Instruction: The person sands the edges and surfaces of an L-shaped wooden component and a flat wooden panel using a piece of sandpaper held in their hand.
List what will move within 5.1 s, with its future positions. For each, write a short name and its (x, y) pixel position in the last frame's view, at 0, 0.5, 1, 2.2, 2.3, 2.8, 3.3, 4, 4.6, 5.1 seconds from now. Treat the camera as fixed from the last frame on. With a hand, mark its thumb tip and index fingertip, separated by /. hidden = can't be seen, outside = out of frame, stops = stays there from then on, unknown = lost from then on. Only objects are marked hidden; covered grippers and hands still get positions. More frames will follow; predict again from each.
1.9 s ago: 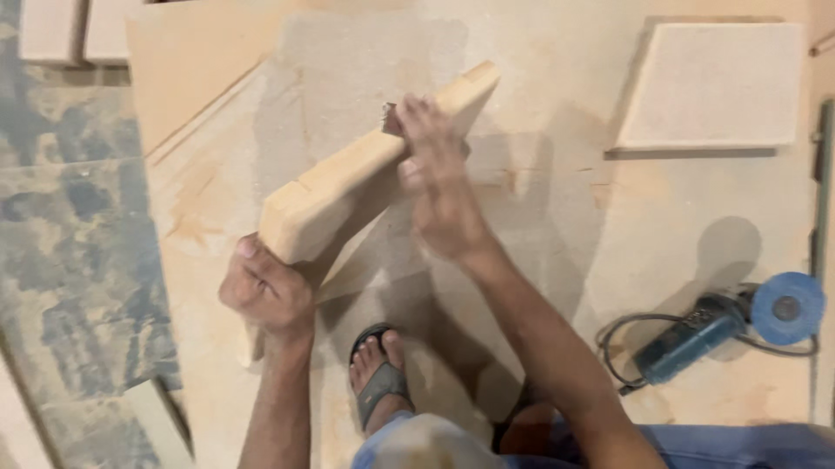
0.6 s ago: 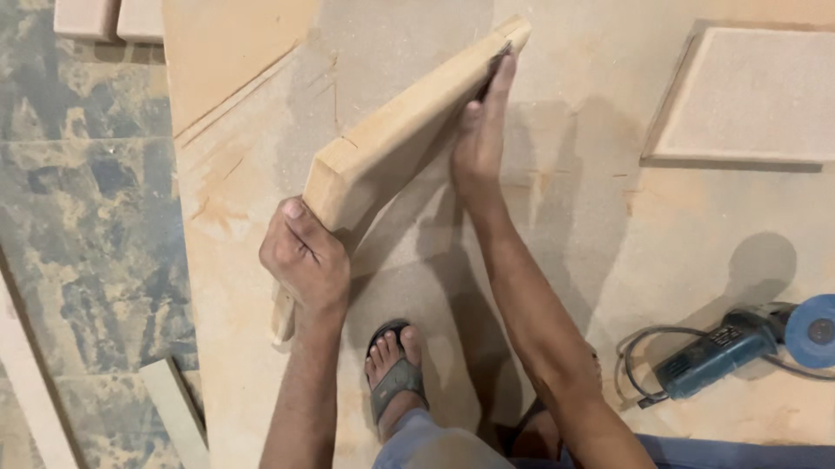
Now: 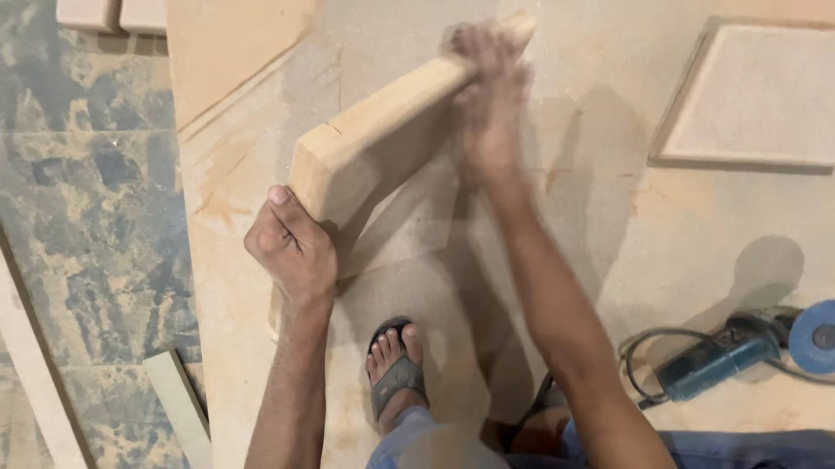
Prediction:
L-shaped wooden piece: (376, 143) (377, 142) (344, 138) (340, 151) (360, 142) (336, 155) (329, 150) (341, 154) (336, 152) (370, 148)
dark red sandpaper piece: (462, 42) (488, 21) (350, 75) (348, 92) (389, 70) (326, 103) (307, 111) (304, 118) (311, 103) (388, 84)
left hand: (276, 188)/(299, 219) (278, 186)/(302, 213) (263, 156)/(297, 192) (272, 157)/(307, 180) (269, 155)/(300, 176) (278, 160)/(311, 188) (276, 157)/(308, 178) (287, 159)/(316, 177) (284, 153)/(311, 174) (285, 165)/(314, 184)
right hand: (467, 84)/(473, 21) (493, 63)/(500, 8) (364, 169)/(375, 104) (356, 163)/(367, 84) (376, 154)/(390, 79) (352, 174)/(359, 94) (345, 173)/(334, 98) (344, 168)/(338, 95) (350, 195)/(349, 113) (386, 159)/(388, 74)

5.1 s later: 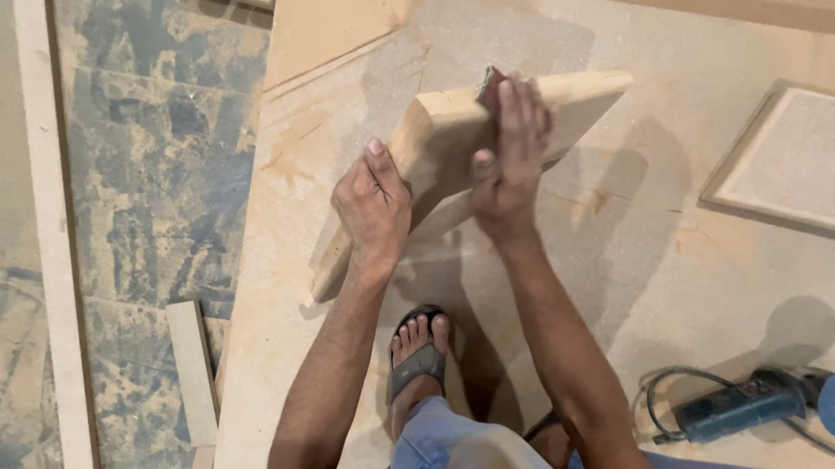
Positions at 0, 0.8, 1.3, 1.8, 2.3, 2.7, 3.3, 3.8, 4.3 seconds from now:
L-shaped wooden piece: (450, 146) (424, 147) (407, 154) (442, 138) (408, 156) (449, 148) stops
dark red sandpaper piece: (491, 90) (430, 100) (418, 106) (479, 96) (405, 106) (484, 91) (602, 76) (539, 95) (606, 94)
left hand: (376, 144)/(388, 170) (375, 135)/(388, 164) (369, 138)/(381, 164) (364, 135)/(378, 165) (373, 143)/(385, 169) (367, 149)/(381, 178) (365, 157)/(374, 193) (361, 153)/(374, 195) (358, 158)/(364, 202)
right hand: (474, 154)/(489, 82) (446, 163)/(461, 92) (425, 187)/(443, 117) (451, 158)/(482, 98) (426, 162)/(439, 97) (491, 140)/(488, 85) (600, 102)/(618, 64) (533, 137)/(568, 102) (571, 118)/(608, 101)

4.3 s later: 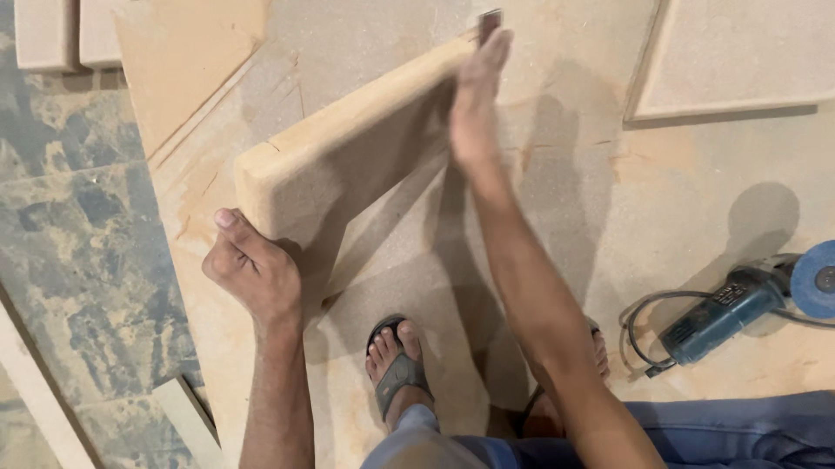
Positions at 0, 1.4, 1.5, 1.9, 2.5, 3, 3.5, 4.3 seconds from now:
L-shaped wooden piece: (333, 163) (355, 178) (355, 176) (365, 180) (343, 192) (351, 165) stops
dark red sandpaper piece: (488, 27) (440, 72) (471, 49) (484, 36) (334, 145) (391, 77) (489, 40) (421, 68)
left hand: (223, 213)/(263, 246) (252, 235)/(284, 235) (255, 240)/(285, 232) (264, 244)/(288, 232) (262, 222)/(289, 219) (250, 217)/(280, 222) (250, 204)/(288, 229) (250, 213)/(282, 233)
right hand: (458, 69)/(496, 32) (459, 106)/(469, 65) (478, 78)/(493, 43) (489, 51)/(491, 29) (375, 225)/(358, 161) (390, 156)/(411, 83) (478, 79)/(503, 26) (446, 113)/(433, 54)

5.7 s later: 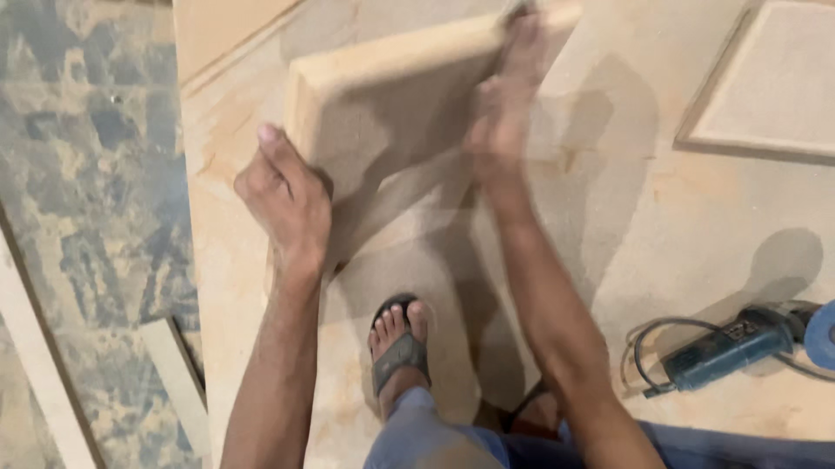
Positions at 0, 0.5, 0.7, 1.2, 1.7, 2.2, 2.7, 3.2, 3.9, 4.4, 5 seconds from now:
L-shaped wooden piece: (385, 111) (380, 101) (391, 104) (389, 96) (396, 94) (390, 89) (391, 98) (384, 104) (407, 96) (414, 108) (377, 104)
dark red sandpaper piece: (518, 18) (417, 30) outside outside (436, 35) (660, 11) outside (434, 35) (580, 16) (591, 28) (534, 3)
left hand: (264, 124)/(293, 158) (270, 127)/(306, 159) (271, 133)/(299, 160) (270, 131)/(299, 157) (279, 131)/(308, 146) (264, 136)/(296, 164) (266, 142)/(297, 146) (265, 140)/(297, 161) (276, 153)/(303, 155) (277, 164)/(302, 158) (254, 145)/(289, 175)
right hand: (485, 84)/(523, 28) (418, 129)/(431, 50) (528, 34)/outside (519, 32)/outside (481, 88)/(461, 31) (672, 28)/outside (562, 18)/outside (484, 92)/(465, 39) (591, 21)/outside (605, 38)/outside (528, 52)/outside

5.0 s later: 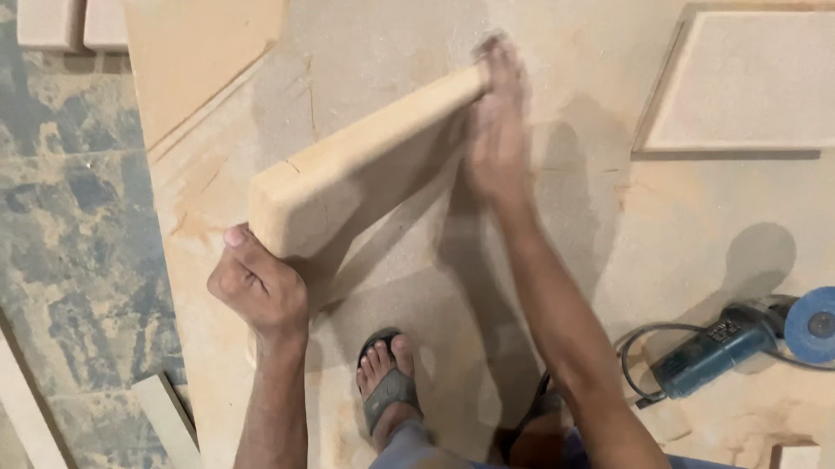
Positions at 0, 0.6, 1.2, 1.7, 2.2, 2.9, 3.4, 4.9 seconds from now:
L-shaped wooden piece: (346, 169) (346, 171) (366, 165) (360, 201) (350, 174) (338, 163) (347, 175) (337, 192)
dark red sandpaper piece: (488, 50) (460, 69) (558, 106) (567, 108) (586, 128) (586, 128) (586, 128) (346, 162)
left hand: (232, 228)/(271, 246) (235, 233)/(271, 243) (312, 238)/(286, 234) (323, 256)/(287, 228) (267, 207)/(239, 202) (245, 185)/(226, 204) (267, 191)/(239, 210) (253, 218)/(313, 238)
right hand: (485, 100)/(494, 48) (480, 124)/(472, 82) (562, 116)/(586, 84) (574, 106)/(584, 75) (393, 180)/(402, 126) (399, 167)/(449, 113) (470, 149)/(514, 102) (338, 195)/(350, 138)

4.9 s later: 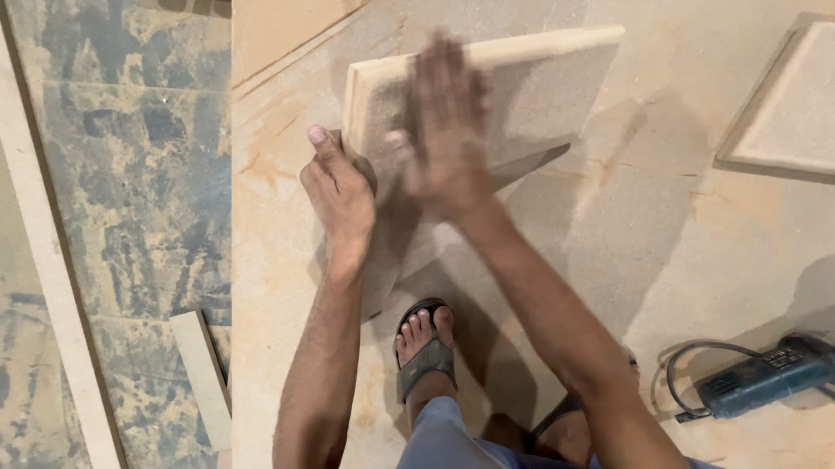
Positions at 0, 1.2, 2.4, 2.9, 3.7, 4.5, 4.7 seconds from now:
L-shaped wooden piece: (398, 124) (425, 128) (415, 131) (424, 125) (416, 132) (420, 157) (421, 162)
dark red sandpaper piece: (417, 89) hidden hidden hidden hidden hidden (446, 163)
left hand: (316, 130)/(364, 169) (316, 134)/(351, 174) (312, 130)/(329, 174) (316, 134)/(339, 178) (311, 143)/(331, 191) (322, 175)/(346, 206) (340, 179)/(357, 206)
right hand: (399, 127)/(425, 66) (491, 101)/(517, 45) (553, 68)/(586, 21) (485, 105)/(523, 58) (551, 64)/(581, 16) (533, 89)/(551, 45) (448, 156)/(469, 99)

